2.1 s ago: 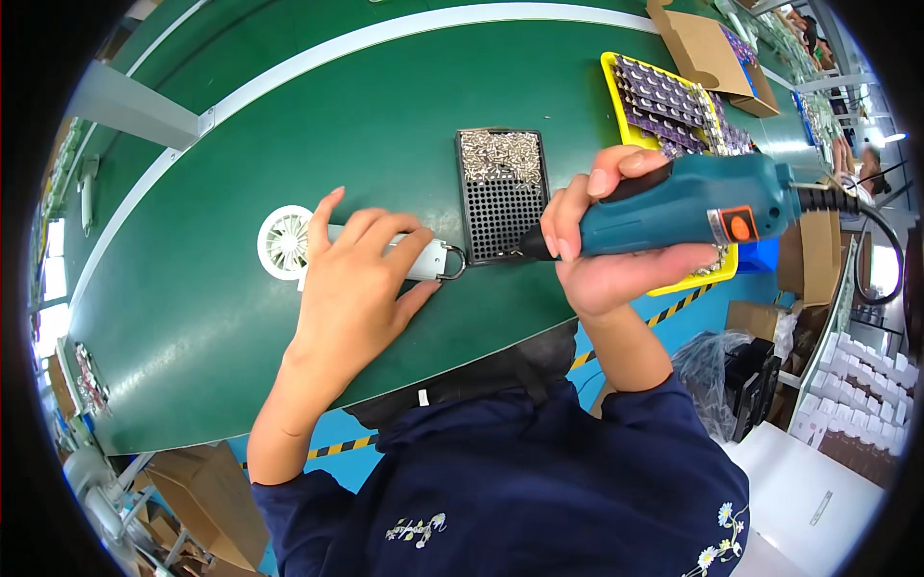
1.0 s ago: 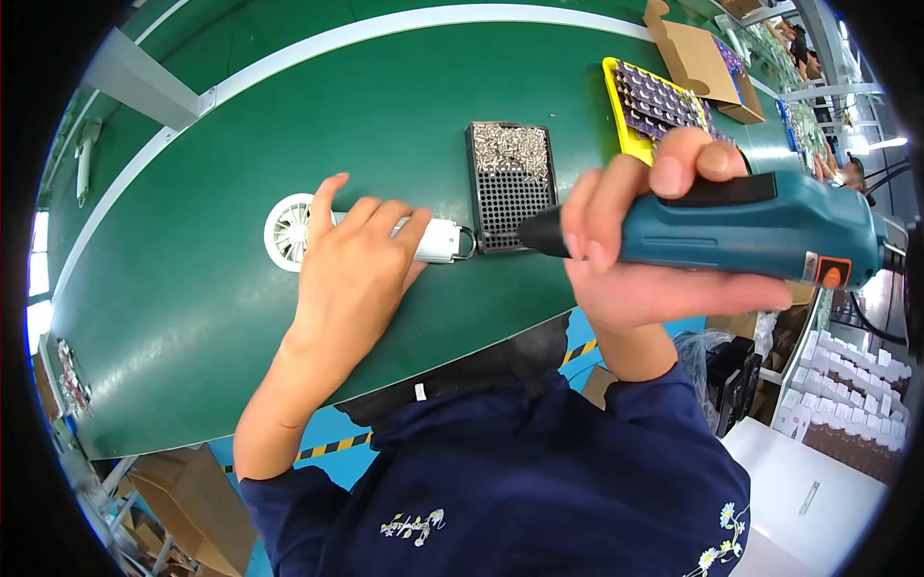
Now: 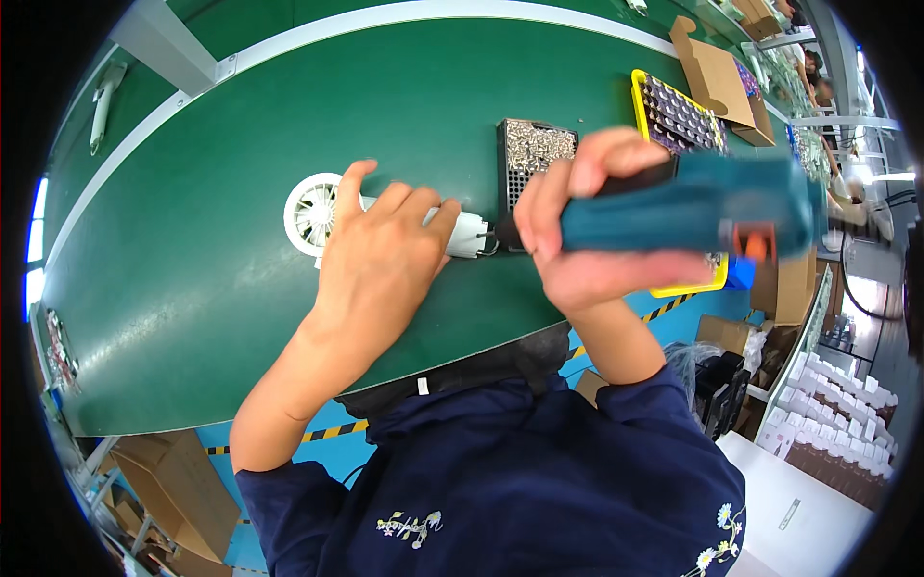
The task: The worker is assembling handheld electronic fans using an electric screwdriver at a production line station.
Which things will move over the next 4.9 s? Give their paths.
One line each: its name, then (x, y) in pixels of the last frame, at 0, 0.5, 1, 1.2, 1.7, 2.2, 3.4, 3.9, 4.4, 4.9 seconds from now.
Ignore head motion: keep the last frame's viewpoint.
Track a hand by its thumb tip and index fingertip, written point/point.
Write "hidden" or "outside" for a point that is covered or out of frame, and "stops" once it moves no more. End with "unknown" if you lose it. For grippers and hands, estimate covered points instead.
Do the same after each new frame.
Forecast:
white handheld fan: (387, 225) (389, 229) (388, 233) (381, 170) (444, 252) (477, 263) (454, 267) (456, 266) (350, 164) (285, 196)
teal electric screwdriver: (664, 213) (653, 262) (750, 231) (749, 231) (711, 234) (743, 256) (723, 202) (696, 251) (740, 243) (704, 227)
left hand: (435, 245)/(447, 212) (378, 263)/(398, 173) (372, 188)/(332, 193) (346, 159)/(324, 139) (394, 262)/(383, 165) (488, 324)/(495, 299) (429, 267)/(424, 198) (423, 278)/(431, 203) (306, 177)/(367, 188) (281, 232)/(364, 180)
right hand: (716, 316)/(609, 146) (675, 361)/(563, 196) (770, 320)/(652, 148) (791, 303)/(774, 199) (753, 297)/(691, 193) (834, 290)/(803, 207) (813, 302)/(764, 129) (775, 339)/(733, 204) (808, 301)/(786, 210) (759, 282)/(700, 184)

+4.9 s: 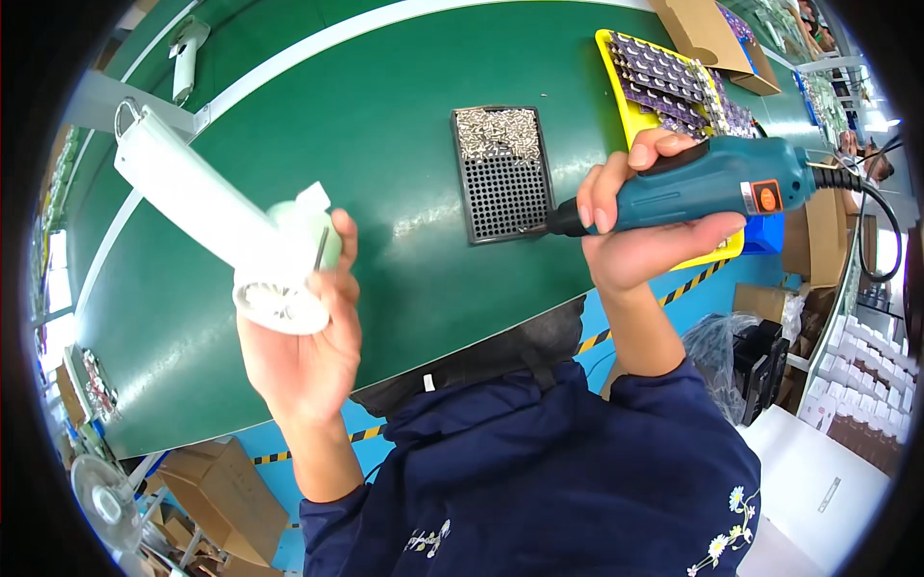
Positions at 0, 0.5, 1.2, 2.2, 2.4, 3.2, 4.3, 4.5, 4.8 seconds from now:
white handheld fan: (238, 231) (338, 259) (410, 297) (411, 308) (412, 310) (415, 301) (416, 296) (420, 294) (398, 306)
teal electric screwdriver: (683, 189) (693, 198) (701, 219) (621, 288) (629, 274) (442, 268) (476, 268) (454, 259) (624, 266)
left hand: (252, 257)/(311, 201) (286, 272)/(226, 178) (389, 302)/(364, 216) (409, 312)/(399, 294) (414, 312)/(399, 296) (423, 279)/(411, 249) (417, 283)/(392, 229) (419, 281)/(391, 225) (389, 301)/(364, 250)
right hand: (761, 248)/(669, 138) (782, 252)/(704, 138) (812, 283)/(744, 143) (785, 384)/(735, 219) (789, 358)/(717, 194) (649, 442)/(296, 240) (632, 411)/(374, 223) (597, 388)/(360, 227) (828, 385)/(723, 138)

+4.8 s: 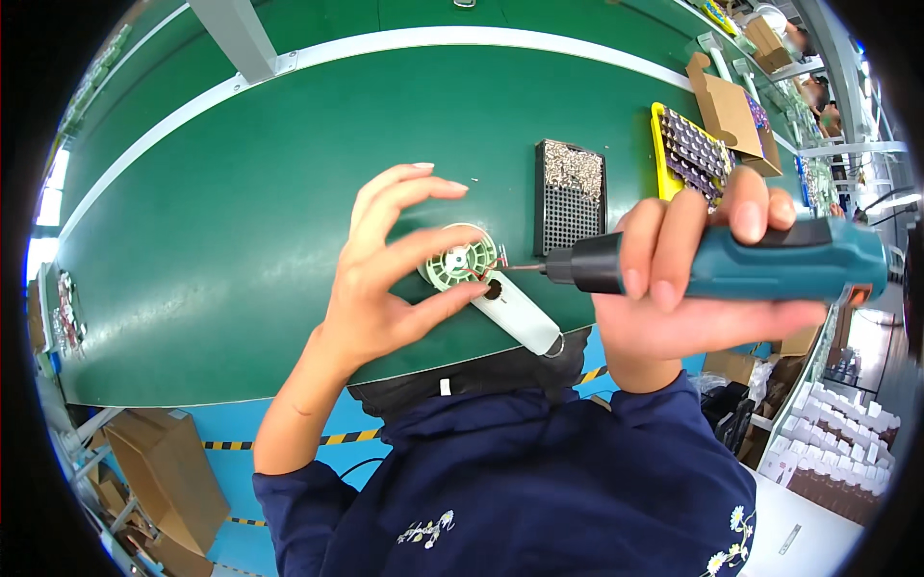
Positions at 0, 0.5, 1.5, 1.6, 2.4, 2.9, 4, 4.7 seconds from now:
white handheld fan: (492, 290) (494, 290) (492, 286) (491, 285) (493, 294) (482, 263) stops
teal electric screwdriver: (725, 261) (704, 236) (636, 221) (626, 210) (565, 207) (611, 100) (700, 243) (613, 220)
left hand: (470, 287)/(476, 231) (468, 299)/(469, 288) (456, 257)/(440, 221) (457, 258)/(440, 217) (468, 299)/(455, 223) (459, 278)/(449, 198) (456, 285)/(453, 265) (459, 274)/(448, 255)
right hand: (820, 332)/(787, 206) (805, 271)/(751, 171) (706, 323)/(550, 182) (690, 319)/(520, 176) (582, 303)/(459, 192) (665, 126)/(572, 74) (756, 329)/(611, 210) (692, 352)/(522, 175)

